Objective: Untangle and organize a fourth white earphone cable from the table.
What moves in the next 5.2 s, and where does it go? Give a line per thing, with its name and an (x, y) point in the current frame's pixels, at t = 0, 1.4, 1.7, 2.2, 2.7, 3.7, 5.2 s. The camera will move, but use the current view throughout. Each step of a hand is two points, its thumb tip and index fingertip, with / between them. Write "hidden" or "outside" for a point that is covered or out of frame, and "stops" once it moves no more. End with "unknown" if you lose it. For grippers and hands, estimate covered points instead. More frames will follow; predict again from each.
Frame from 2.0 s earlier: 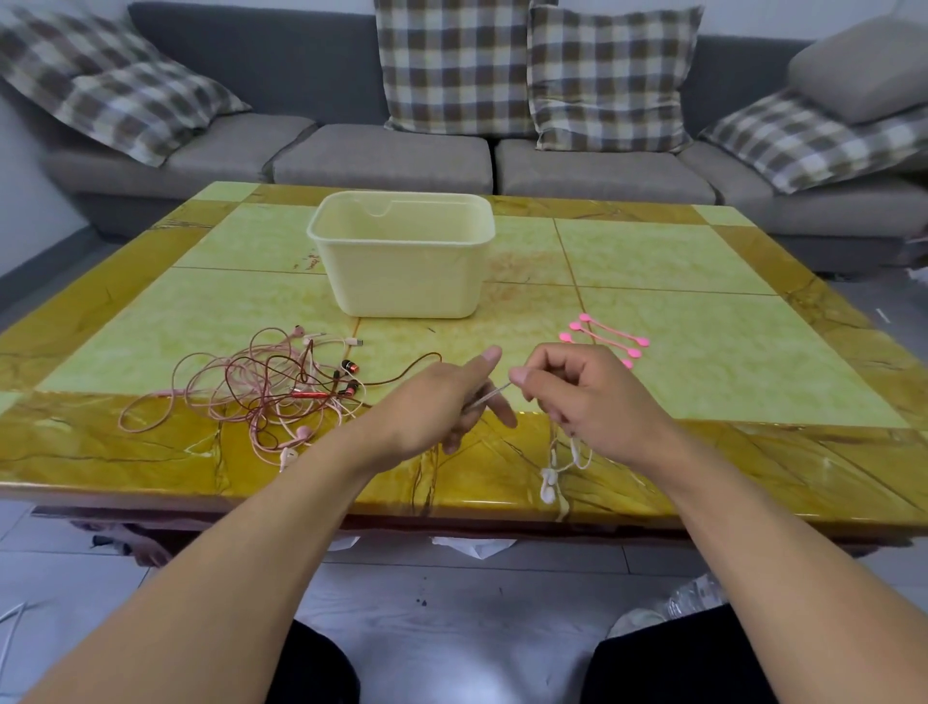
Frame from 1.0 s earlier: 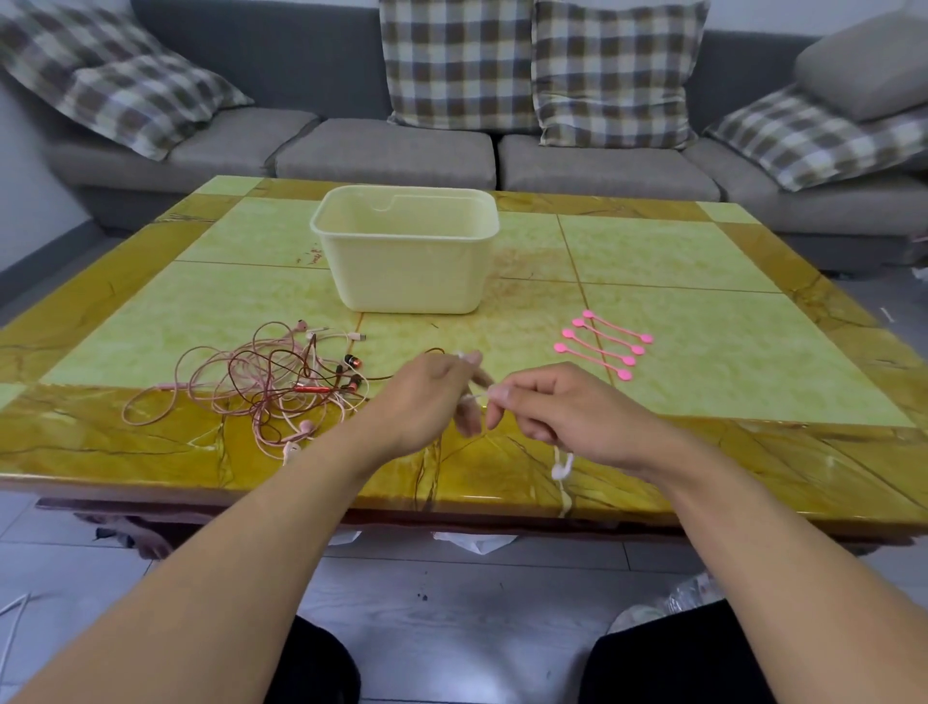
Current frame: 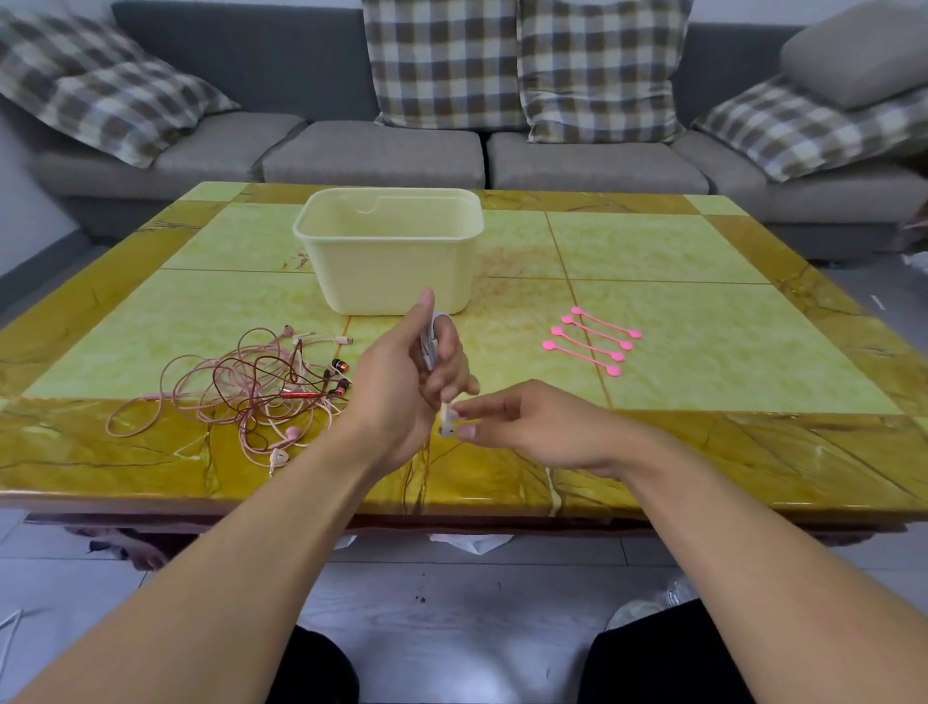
white earphone cable: (435, 366) (478, 391) (476, 400) (493, 405) (499, 401) (503, 380) (505, 388)
left hand: (432, 296)/(447, 357) (479, 351)/(476, 359) (462, 326)/(511, 372) (515, 330)/(533, 405) (491, 399)/(519, 397) (498, 334)/(480, 396) (550, 411)/(517, 407)
right hand: (453, 425)/(444, 417) (486, 372)/(492, 370) (477, 379)/(483, 376) (502, 368)/(496, 368) (517, 375)/(511, 370) (519, 347)/(509, 345) (505, 362)/(498, 364)

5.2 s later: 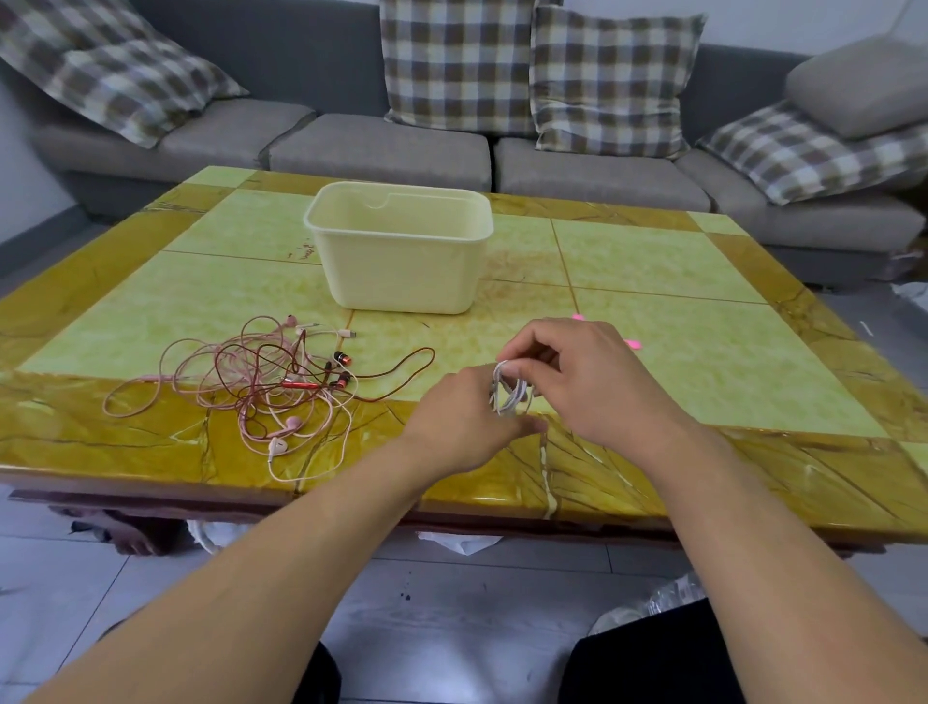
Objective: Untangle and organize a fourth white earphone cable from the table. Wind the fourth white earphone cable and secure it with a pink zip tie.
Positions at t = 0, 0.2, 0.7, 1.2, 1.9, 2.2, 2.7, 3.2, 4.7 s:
white earphone cable: (509, 390) (516, 385) (520, 382) (510, 381) (530, 370) (532, 357) (510, 365) (503, 373) (527, 373)
pink cable tie: hidden hidden hidden hidden (570, 349) (570, 349) (569, 350) (508, 346) (514, 359)
left hand: (551, 416)/(519, 410) (529, 397)/(520, 408) (546, 396)/(521, 410) (526, 335)/(513, 398) (520, 339)/(508, 394) (519, 332)/(515, 383) (498, 341)/(485, 386) (491, 366)/(501, 392) (520, 360)/(549, 385)
right hand: (511, 364)/(504, 366) (519, 362)/(512, 364) (530, 353)/(524, 356) (543, 365)/(540, 358) (559, 360)/(556, 354) (579, 366)/(581, 355) (590, 363)/(579, 353) (505, 346)/(502, 359) (529, 385)/(527, 377)

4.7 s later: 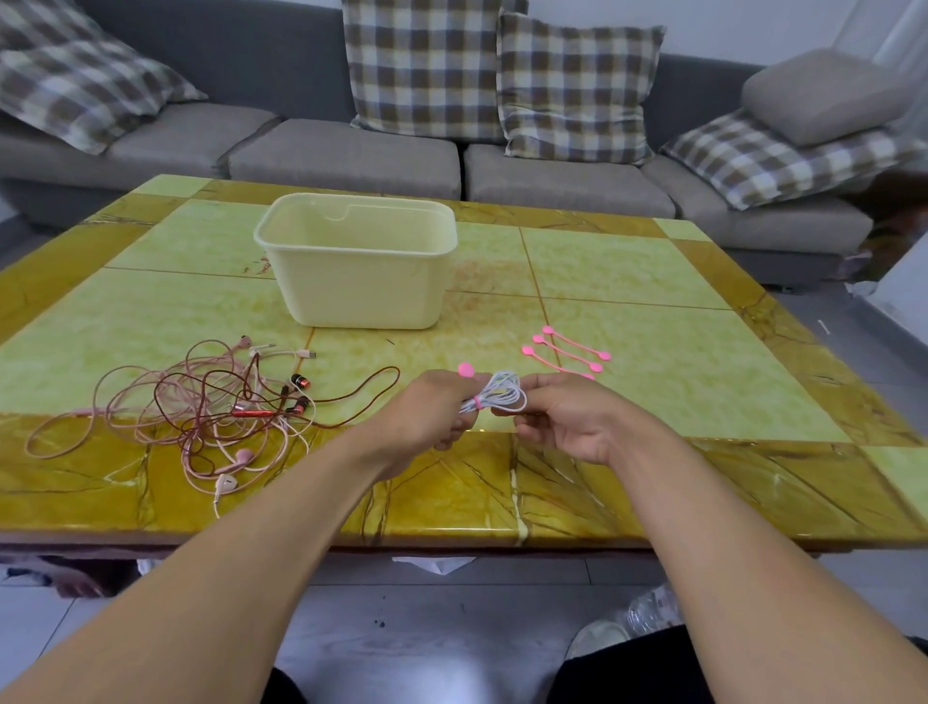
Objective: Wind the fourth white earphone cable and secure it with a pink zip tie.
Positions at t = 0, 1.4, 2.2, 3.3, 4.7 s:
white earphone cable: (493, 395) (443, 372) (482, 388) (477, 392) (468, 376)
pink cable tie: (468, 395) (417, 375) (458, 383) (464, 390) (470, 372)
left hand: (485, 382)/(515, 408) (443, 371)/(464, 369) (481, 386)/(493, 389) (465, 390)/(481, 390) (463, 368)/(473, 368)
right hand: (496, 406)/(494, 398) (440, 392)/(433, 386) (486, 383)/(478, 375) (481, 387)/(482, 379) (482, 368)/(483, 364)

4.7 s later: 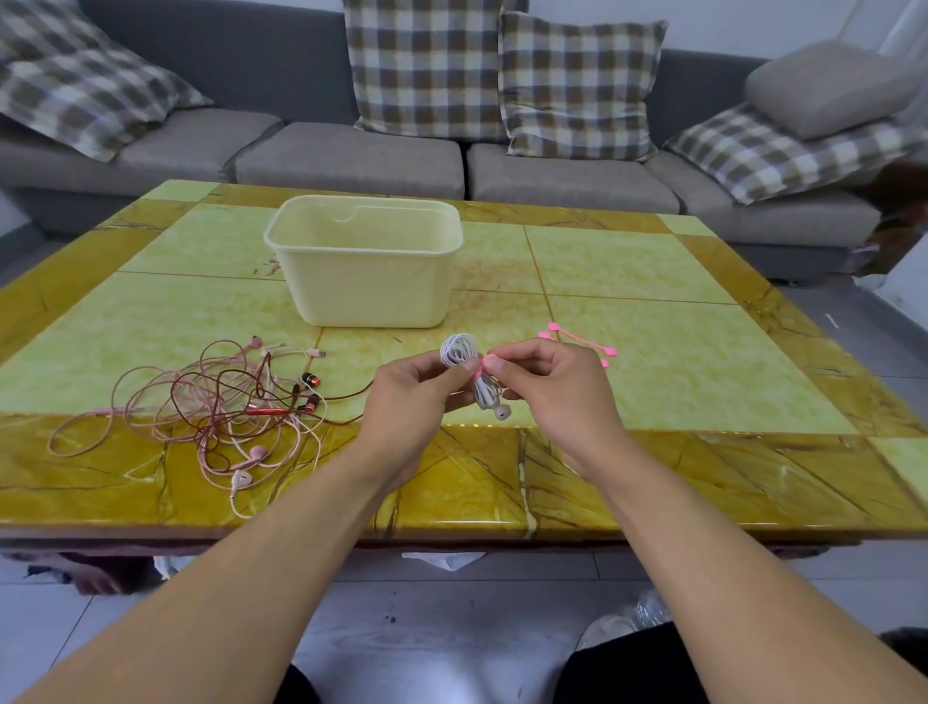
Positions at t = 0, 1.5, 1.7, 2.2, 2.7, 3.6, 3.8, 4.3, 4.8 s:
white earphone cable: (476, 372) (478, 389) (476, 388) (474, 399) (464, 414) (453, 408) (455, 407) (458, 397) (458, 398)
pink cable tie: (480, 364) (482, 376) (474, 372) (472, 387) (466, 408) (460, 395) (461, 392) (471, 389) (470, 392)
left hand: (471, 363)/(480, 364) (479, 386)/(480, 384) (475, 382)/(473, 378) (474, 389)/(483, 390) (468, 401)/(474, 412) (458, 393)/(465, 396) (458, 389)/(465, 392) (469, 384)/(458, 374) (468, 382)/(463, 383)
right hand: (490, 363)/(491, 359) (487, 384)/(488, 370) (480, 376)/(485, 368) (478, 383)/(477, 372) (469, 408)/(472, 406) (457, 406)/(462, 394) (459, 400)/(459, 387) (472, 393)/(464, 382) (473, 398)/(472, 383)

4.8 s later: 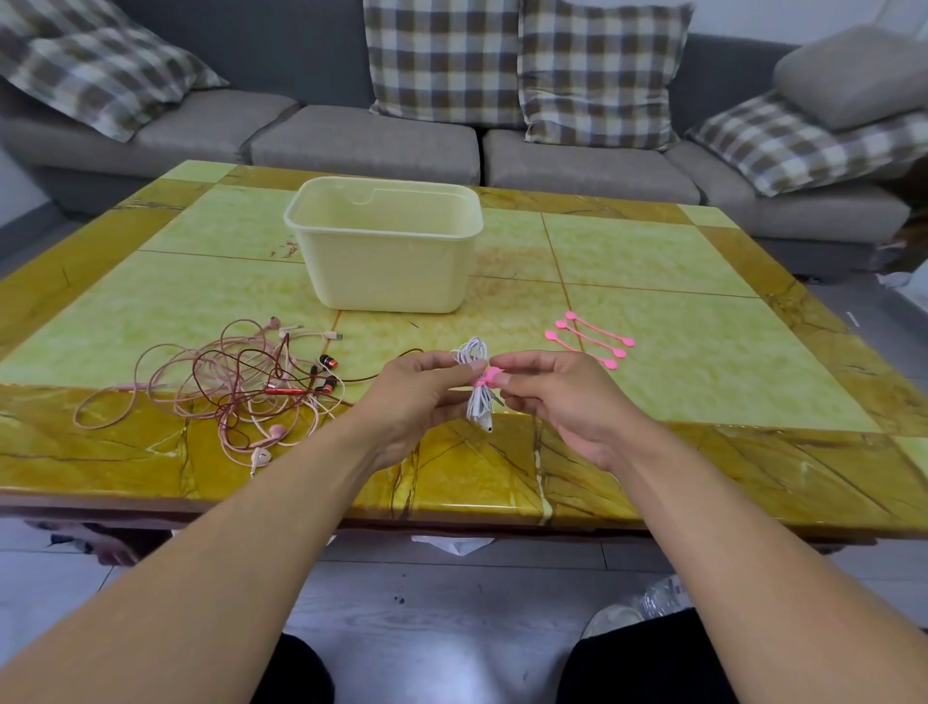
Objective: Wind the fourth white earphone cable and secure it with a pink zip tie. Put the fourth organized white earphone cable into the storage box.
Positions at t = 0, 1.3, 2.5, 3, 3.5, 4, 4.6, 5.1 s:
white earphone cable: (477, 383) (495, 373) (474, 371) (477, 373) (473, 367) (459, 325) (481, 306) (472, 318)
pink cable tie: (489, 377) (505, 380) (481, 374) (482, 377) (480, 373) (459, 326) (481, 299) (479, 304)
left hand: (488, 367)/(482, 368) (502, 393)/(491, 358) (463, 356)/(463, 364) (466, 377)/(462, 370) (465, 369)/(458, 361) (443, 332)/(431, 318) (367, 224)/(388, 269) (376, 218)/(383, 256)
right hand: (492, 383)/(491, 368) (496, 363)/(504, 349) (491, 361)/(498, 357) (477, 381)/(478, 375) (475, 376)/(482, 370) (456, 345)/(455, 329) (476, 298)/(472, 304) (460, 311)/(461, 301)

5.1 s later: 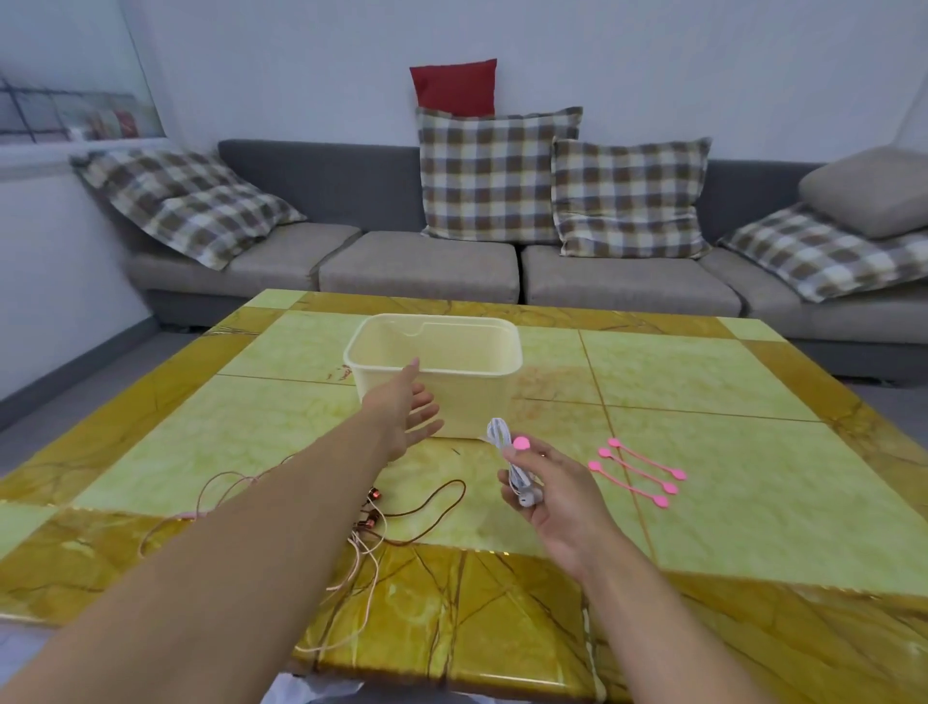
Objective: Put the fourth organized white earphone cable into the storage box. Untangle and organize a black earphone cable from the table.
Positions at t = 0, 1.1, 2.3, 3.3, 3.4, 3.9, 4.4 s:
white earphone cable: (513, 460) (476, 411) hidden hidden hidden hidden hidden
pink cable tie: (519, 446) (477, 407) hidden hidden hidden hidden hidden
cream plastic storage box: (434, 376) (467, 412) (466, 395) stops
dark red and black earphone cable: (384, 514) (384, 514) (384, 514) (292, 516) (334, 524) (405, 550) (458, 513)
left hand: (424, 359)/(429, 390) (445, 479)/(452, 476) (469, 432)/(461, 425) (362, 498)/(392, 473) (375, 505)/(406, 482) (432, 559)/(444, 509) (406, 499)/(403, 485)
right hand: (501, 454)/(502, 442) (486, 411)/(473, 408) (633, 487)/(628, 472) (416, 565)/(415, 510) (419, 551)/(427, 529) (496, 573)/(501, 563) (626, 443)/(611, 439)

